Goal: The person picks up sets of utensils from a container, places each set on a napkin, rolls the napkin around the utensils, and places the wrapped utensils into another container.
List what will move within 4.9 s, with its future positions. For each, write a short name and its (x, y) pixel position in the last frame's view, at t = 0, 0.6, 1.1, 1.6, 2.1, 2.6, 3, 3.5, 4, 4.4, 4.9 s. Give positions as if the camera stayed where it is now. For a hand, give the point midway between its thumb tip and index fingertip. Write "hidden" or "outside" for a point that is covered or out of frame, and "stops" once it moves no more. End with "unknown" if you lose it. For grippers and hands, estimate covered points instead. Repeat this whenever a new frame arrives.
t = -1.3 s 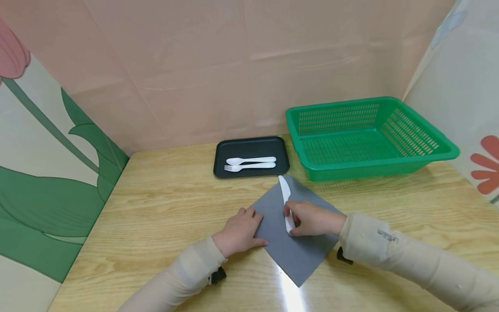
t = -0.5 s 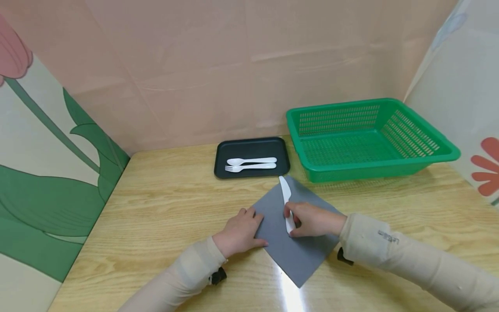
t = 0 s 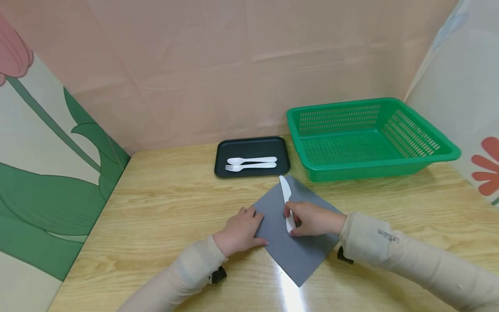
right hand: (297, 227) (297, 227) (295, 220) (292, 206) (289, 197) (285, 190) (285, 185) (282, 180) (280, 174) (278, 172) (278, 167)

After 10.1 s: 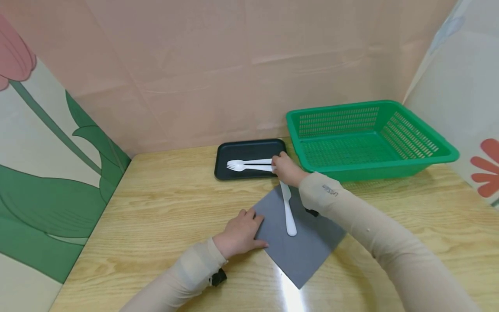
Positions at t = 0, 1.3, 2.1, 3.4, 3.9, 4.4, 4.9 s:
white plastic fork: (253, 167) (254, 170) (256, 172) (261, 179) (265, 180) (269, 179) (273, 178)
right hand: (282, 170) (284, 173) (287, 176) (293, 185) (297, 186) (301, 189) (303, 192)

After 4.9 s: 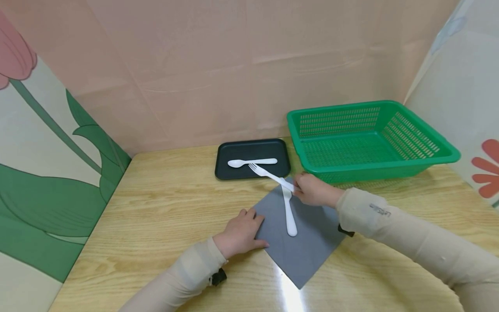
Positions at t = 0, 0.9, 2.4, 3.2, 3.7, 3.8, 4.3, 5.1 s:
white plastic fork: (274, 178) (278, 182) (287, 190) (291, 197) (293, 199) (293, 199) (295, 200) (297, 202)
right hand: (304, 192) (310, 198) (314, 210) (315, 218) (314, 221) (314, 221) (314, 223) (316, 226)

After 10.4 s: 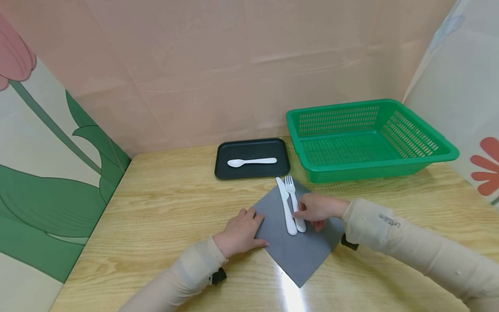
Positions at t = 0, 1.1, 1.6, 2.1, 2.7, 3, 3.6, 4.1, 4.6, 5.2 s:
right hand: (308, 217) (287, 187) (282, 174) (281, 166) (281, 162) (280, 162) (277, 163) (280, 162) stops

